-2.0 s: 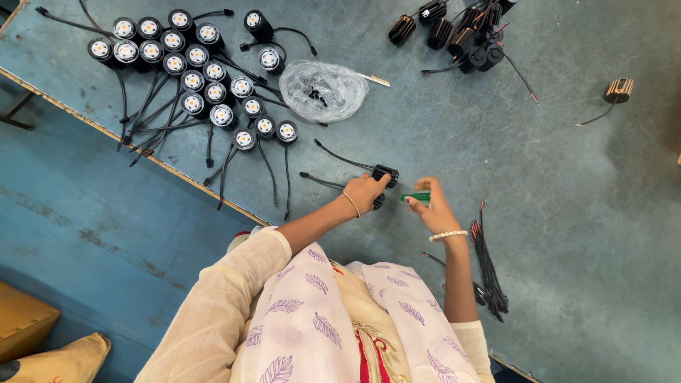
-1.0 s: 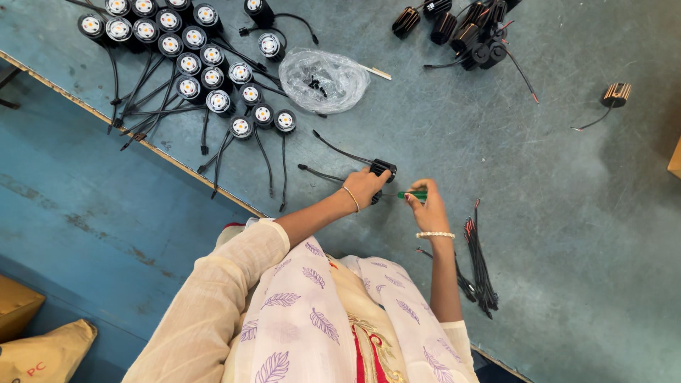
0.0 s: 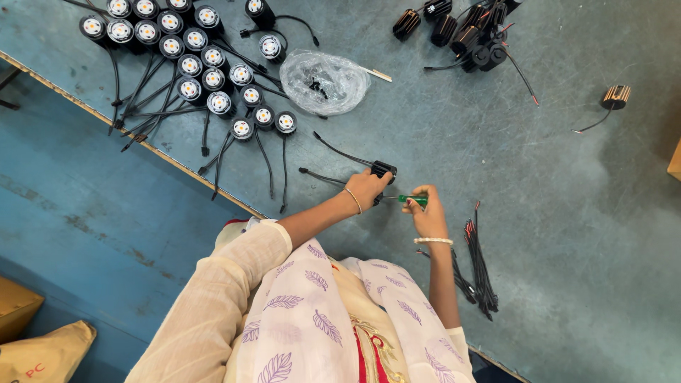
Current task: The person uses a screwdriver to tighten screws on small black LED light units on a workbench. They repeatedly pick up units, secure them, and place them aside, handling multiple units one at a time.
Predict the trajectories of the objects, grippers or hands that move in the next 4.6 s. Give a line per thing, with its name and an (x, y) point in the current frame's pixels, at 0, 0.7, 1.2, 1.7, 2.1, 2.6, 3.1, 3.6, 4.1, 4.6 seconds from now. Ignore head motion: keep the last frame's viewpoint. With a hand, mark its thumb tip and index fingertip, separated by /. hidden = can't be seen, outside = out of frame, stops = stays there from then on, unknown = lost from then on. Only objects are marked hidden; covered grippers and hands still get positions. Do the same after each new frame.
green-handled screwdriver: (411, 199) (409, 200) (410, 200) (410, 198) (409, 200) (410, 198) (422, 195) (428, 205) (419, 214) (413, 221)
black LED light unit with cable: (384, 171) (384, 171) (384, 171) (384, 171) (384, 171) (384, 171) (384, 171) (388, 167) (388, 162) (371, 141)
black LED light unit with cable: (375, 198) (374, 199) (375, 199) (374, 198) (376, 197) (375, 194) (371, 190) (379, 192) (381, 186) (374, 164)
left hand: (373, 196)/(387, 175) (371, 199)/(386, 176) (373, 197)/(388, 175) (372, 196)/(387, 174) (374, 195)/(387, 174) (370, 194)/(381, 179) (366, 200)/(377, 179) (375, 200)/(385, 182) (374, 192)/(400, 171) (373, 174)/(381, 152)
right hand: (408, 193)/(414, 189) (408, 194)/(410, 203) (408, 195)/(409, 199) (411, 195)/(412, 197) (410, 196)/(414, 196) (409, 191)/(411, 200) (427, 190)/(425, 196) (437, 202)/(432, 207) (428, 213)/(423, 217) (420, 220)/(416, 224)

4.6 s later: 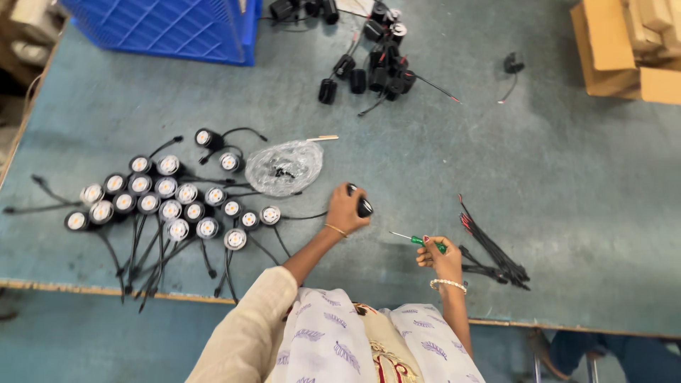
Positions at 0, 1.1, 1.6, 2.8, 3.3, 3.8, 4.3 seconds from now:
green-handled screwdriver: (420, 240) (397, 240) (393, 241) (394, 235) (399, 233) (397, 229) (403, 230)
black LED light unit with cable: (351, 191) (321, 189) (319, 190) (311, 190) (306, 191) (300, 180) (300, 180)
black LED light unit with cable: (363, 207) (329, 207) (327, 207) (337, 177) (337, 177) (339, 172) (343, 174)
left hand: (366, 217)/(364, 196) (337, 213)/(315, 182) (337, 213)/(318, 180) (323, 191)/(311, 180) (317, 199)/(303, 182) (351, 179)/(341, 160) (353, 188)/(343, 173)
right hand: (426, 237)/(425, 242) (400, 237)/(400, 239) (398, 238)/(397, 241) (399, 233)/(398, 233) (404, 230)/(403, 230) (403, 225)/(403, 225) (407, 226)/(406, 225)

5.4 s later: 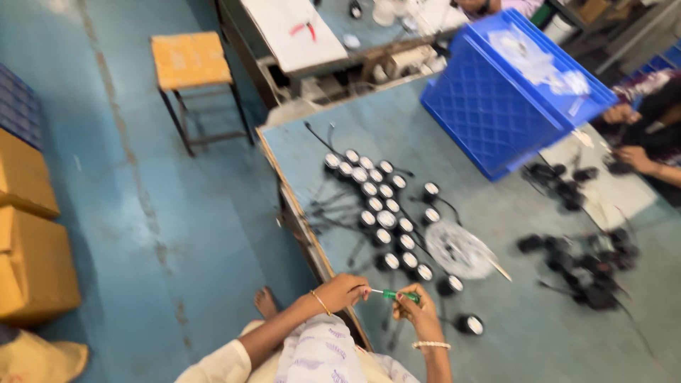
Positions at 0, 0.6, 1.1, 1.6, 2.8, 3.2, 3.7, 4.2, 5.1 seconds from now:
green-handled screwdriver: (392, 295) (275, 189) (261, 81) (255, 58) hidden (236, 70) (205, 45) (216, 143) (424, 292)
black LED light unit with cable: (355, 10) (355, 10) (355, 10) (355, 10) (325, 3) outside outside (241, 82) (443, 244)
left hand: (366, 290)/(363, 298) (260, 186)/(259, 191) (250, 59)/(252, 71) (277, 30)/(279, 34) (329, 22)/(330, 3) outside (214, 61)/(237, 39) (222, 120)/(259, 120) (403, 264)/(420, 262)
right hand: (398, 294)/(398, 294) (278, 188)/(280, 193) (256, 93)/(259, 100) (247, 60)/(242, 60) unknown

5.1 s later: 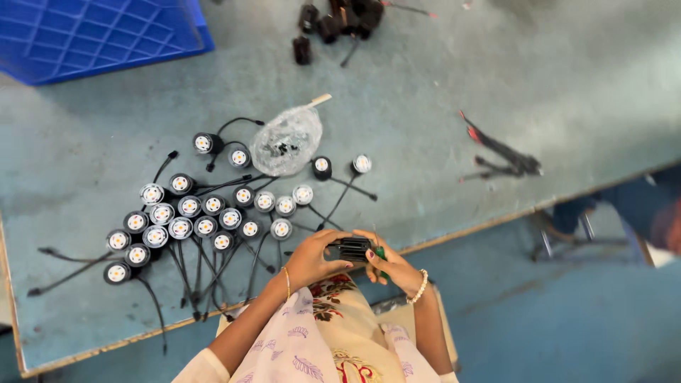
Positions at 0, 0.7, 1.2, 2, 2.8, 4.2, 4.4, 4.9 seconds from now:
green-handled screwdriver: (380, 255) (294, 146) (292, 144) (389, 197) (384, 202) (393, 183) (392, 183) (387, 186)
black LED light unit with cable: (354, 249) (369, 206) (367, 204) (362, 203) (356, 209) (362, 207) stops
left hand: (348, 269)/(348, 238) (372, 223)/(364, 200) stops
right hand: (368, 250)/(358, 236) (302, 144)/(300, 145) (299, 144)/(298, 141) (379, 201)/(378, 197) (376, 204)/(375, 198) (392, 183)/(393, 177) (391, 182)/(392, 177) (386, 191)/(385, 180)

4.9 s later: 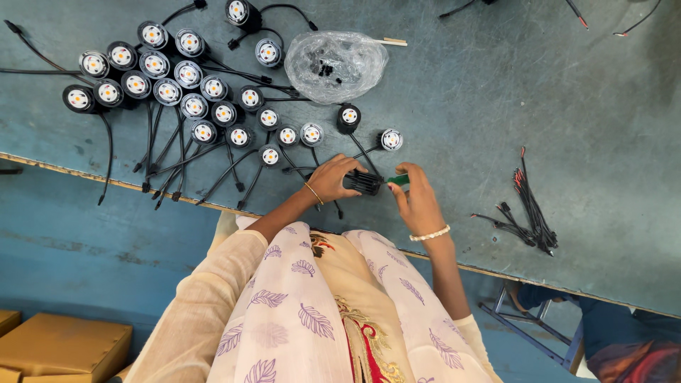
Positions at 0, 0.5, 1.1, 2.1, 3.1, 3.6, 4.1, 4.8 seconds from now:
green-handled screwdriver: (397, 180) (395, 184) (393, 180) (385, 189) (395, 191) stops
right hand: (393, 184)/(399, 172) (383, 182)/(395, 173) (386, 179)/(396, 169) (380, 192)/(385, 177) (384, 189)/(397, 184) (385, 182)/(398, 183) (387, 179)/(397, 183) (384, 184)/(395, 179)

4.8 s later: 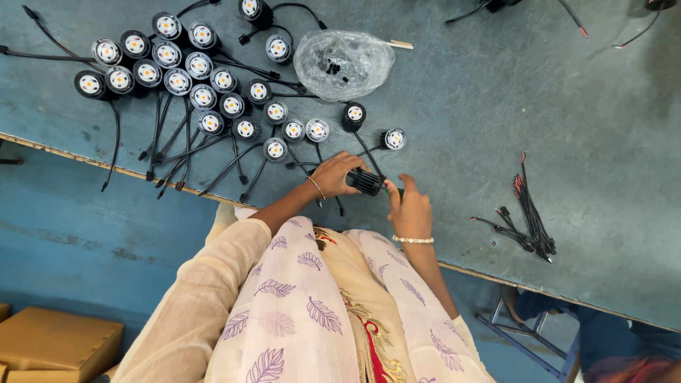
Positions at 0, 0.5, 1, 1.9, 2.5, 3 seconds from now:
green-handled screwdriver: (397, 190) (396, 188) (384, 192) (457, 230) stops
black LED light unit with cable: (364, 181) (363, 181) (361, 181) (414, 170) (375, 172) (352, 144)
left hand: (358, 194)/(366, 171) (356, 195)/(364, 171) (355, 193)/(362, 171) (408, 182)/(414, 161) (379, 194)/(385, 165) (353, 162)/(348, 130)
right hand: (389, 185)/(400, 182) (390, 182)/(398, 188) (385, 183)/(392, 194) (451, 235)/(456, 240) (458, 228)/(462, 235) (456, 227)/(460, 235)

